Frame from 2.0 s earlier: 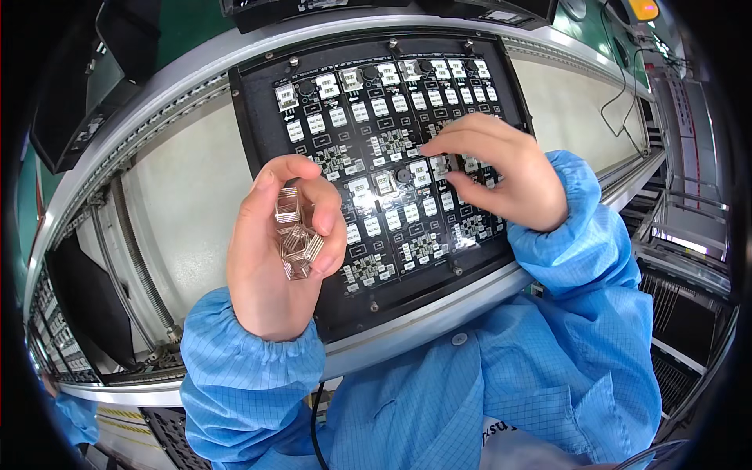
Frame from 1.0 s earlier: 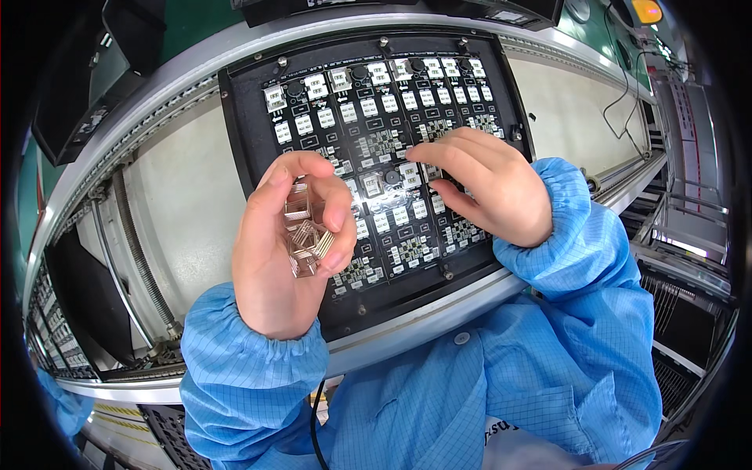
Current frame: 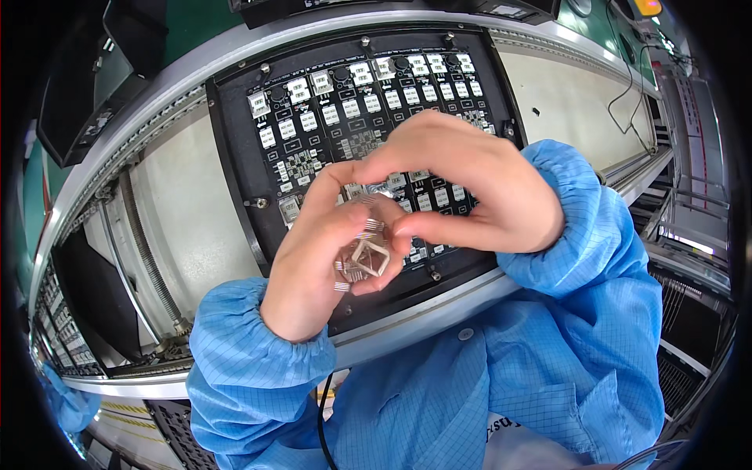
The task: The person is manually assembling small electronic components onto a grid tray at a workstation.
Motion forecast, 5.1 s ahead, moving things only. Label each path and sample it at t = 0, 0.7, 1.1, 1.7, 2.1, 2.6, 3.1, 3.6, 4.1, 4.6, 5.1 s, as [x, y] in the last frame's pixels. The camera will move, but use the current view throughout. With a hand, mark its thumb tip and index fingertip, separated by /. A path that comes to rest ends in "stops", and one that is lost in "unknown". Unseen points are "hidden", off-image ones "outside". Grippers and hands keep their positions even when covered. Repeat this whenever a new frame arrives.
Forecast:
bunch of silver metal connectors: [362, 253] [374, 240] [383, 238] [394, 235] [402, 231] [412, 226] [423, 221] [431, 220] [431, 210] [437, 210] [453, 209]
silver metal connector: hidden [429, 206] [453, 163] [439, 70] [440, 71] [439, 71] [438, 72] [438, 74] [438, 71] [449, 70] [449, 70]
silver metal connector: hidden [381, 197] [388, 189] [400, 186] [407, 182] [417, 174] [428, 168] [437, 166] [443, 164] [462, 166] [483, 175]
left hand: [357, 203]/[383, 178] [382, 200]/[387, 186] [388, 190]/[392, 178] [398, 186]/[401, 175] [408, 184]/[410, 170] [420, 177]/[420, 164] [432, 167]/[430, 159] [441, 170]/[437, 158] [436, 152]/[449, 152] [441, 145]/[456, 140] [466, 146]/[466, 126]
right hand: [403, 228]/[373, 174] [438, 220]/[404, 189] [465, 172]/[467, 162] [455, 72]/[442, 55] [449, 75]/[434, 59] [447, 75]/[429, 59] [443, 76]/[432, 56] [453, 77]/[436, 60] [450, 76]/[437, 61] [481, 185]/[458, 146] [499, 189]/[477, 162]

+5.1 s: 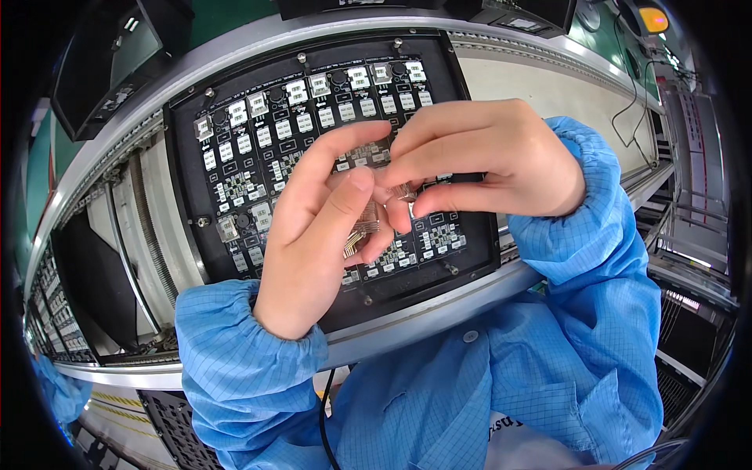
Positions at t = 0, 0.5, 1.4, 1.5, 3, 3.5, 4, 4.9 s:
bunch of silver metal connectors: [361, 230] [183, 152] hidden hidden hidden hidden hidden hidden
silver metal connector: [403, 192] [462, 149] [411, 158] [410, 157] hidden hidden hidden hidden
black tray with populated circuit boards: [313, 180] [313, 180] [313, 180] [313, 180] [313, 180] [313, 180] [313, 180] [402, 163]
black slotted carrier tray: [172, 425] [172, 425] [172, 425] [172, 425] [172, 425] [240, 441] [266, 443] outside
left hand: [367, 161]/[390, 136] [155, 89]/[188, 70] [63, 193]/[74, 146] [57, 203]/[64, 163] unknown
right hand: [426, 208]/[393, 177] [470, 169]/[458, 140] [427, 163]/[399, 139] [421, 163]/[395, 140] [436, 150]/[413, 135] [436, 148]/[426, 132] [494, 134]/[492, 99] [494, 202]/[475, 146]

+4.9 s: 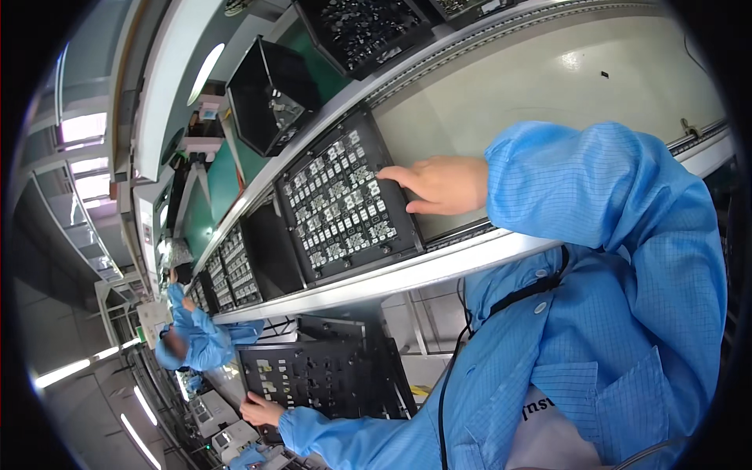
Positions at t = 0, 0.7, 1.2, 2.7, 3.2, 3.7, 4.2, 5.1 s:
black tray with populated circuit boards: [338, 197] [319, 211] [303, 222] stops
black slotted carrier tray: [303, 382] [659, 417] [577, 123] [558, 107] [558, 107] [539, 116] [532, 126] [569, 109]
left hand: [246, 389]/[245, 396] [149, 403]/[111, 360] [426, 187]/[454, 160] [456, 120]/[469, 110] [458, 116]/[480, 112] [429, 133]/[436, 123] [438, 149]/[446, 130] [493, 159]/[476, 123]
right hand: [414, 208]/[388, 175] [545, 271]/[506, 188] [687, 89]/[665, 98] unknown

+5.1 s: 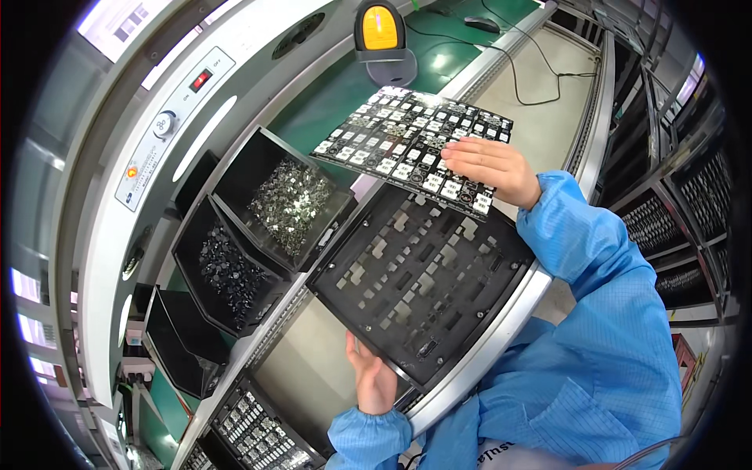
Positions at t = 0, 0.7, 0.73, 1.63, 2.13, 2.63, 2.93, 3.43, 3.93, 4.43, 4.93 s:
black slotted carrier tray: [421, 276] [387, 296] stops
black circuit board panel: [417, 143] [419, 213] [413, 224] [428, 263] [413, 276] [403, 285] [394, 285] stops
left hand: [374, 359]/[353, 325] [422, 366]/[361, 304] [424, 363]/[363, 300] [321, 360]/[301, 335] [422, 360]/[406, 332] [429, 369]/[401, 339] [429, 380]/[398, 343] [399, 357]/[380, 331] [339, 300]/[314, 280] [340, 299]/[326, 281] [329, 317]/[304, 297]
right hand: [470, 175]/[450, 161] [493, 249]/[476, 240] [489, 263]/[472, 255] [482, 218]/[471, 199] [474, 227]/[466, 202] [475, 255]/[459, 231] [485, 318]/[459, 301] [501, 277]/[472, 255] [499, 266]/[489, 252] [365, 237]/[359, 227] [387, 197]/[384, 188]

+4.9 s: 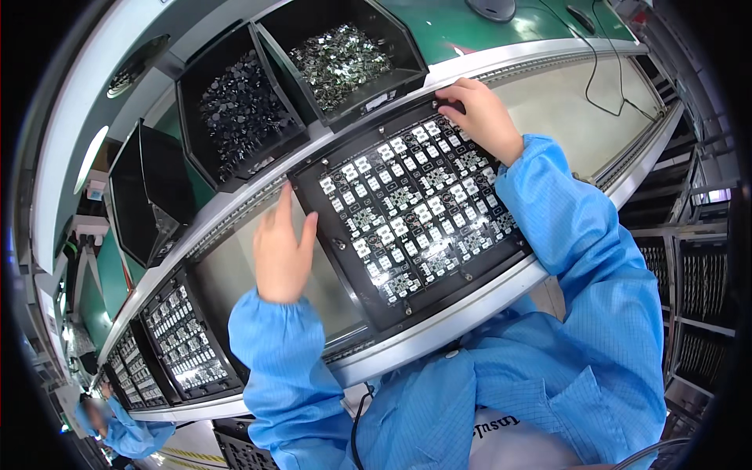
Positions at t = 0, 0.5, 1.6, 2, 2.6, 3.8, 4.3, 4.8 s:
small metal component: hidden hidden [351, 116] [380, 155] hidden hidden hidden hidden
small round black component: hidden hidden [241, 152] [326, 190] [359, 165] hidden hidden hidden
small metal component: hidden hidden hidden hidden hidden [324, 81] [360, 152] [400, 233]
left hand: [313, 218]/[292, 183] [367, 251]/[336, 202] [240, 157]/[241, 142] [317, 199]/[322, 183] [349, 177]/[358, 144] [338, 165]/[357, 147] [254, 137]/[261, 128] [239, 126]/[242, 104]
right hand: [442, 106]/[443, 94] [379, 105]/[374, 89] [353, 115]/[352, 111] [384, 158]/[383, 154] [338, 82]/[333, 74] [338, 77]/[341, 78] [393, 216]/[386, 212] [407, 232]/[402, 228]

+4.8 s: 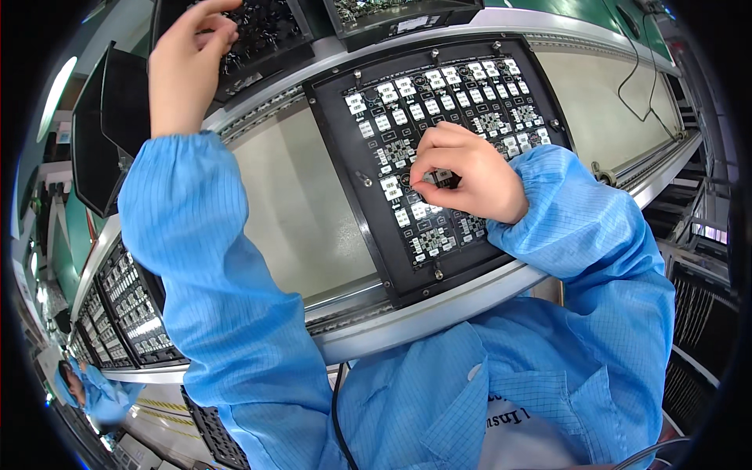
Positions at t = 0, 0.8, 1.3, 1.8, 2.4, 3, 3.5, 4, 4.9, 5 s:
small round black component: hidden [392, 155] [388, 177] [397, 181] [398, 183] hidden hidden hidden hidden hidden
small metal component: hidden hidden hidden hidden hidden [414, 53] [415, 82] [407, 88] [402, 96] [402, 95]
small round black component: hidden hidden hidden hidden hidden hidden hidden hidden [338, 51] [348, 64]
left hand: [225, 32]/[234, 7] [372, 156]/[379, 143] [373, 182]/[390, 156] [382, 183]/[411, 163] [379, 186]/[417, 167] [363, 173]/[411, 144] [298, 29]/[305, 19] [303, 27]/[303, 23] [332, 53]/[344, 37] [341, 66]/[356, 51]
right hand: [421, 187]/[418, 180] outside [386, 1]/[385, 0] outside outside [425, 44]/[415, 29] [423, 87]/[414, 75] [417, 92]/[410, 81] [418, 95]/[404, 89] [418, 96]/[404, 91]

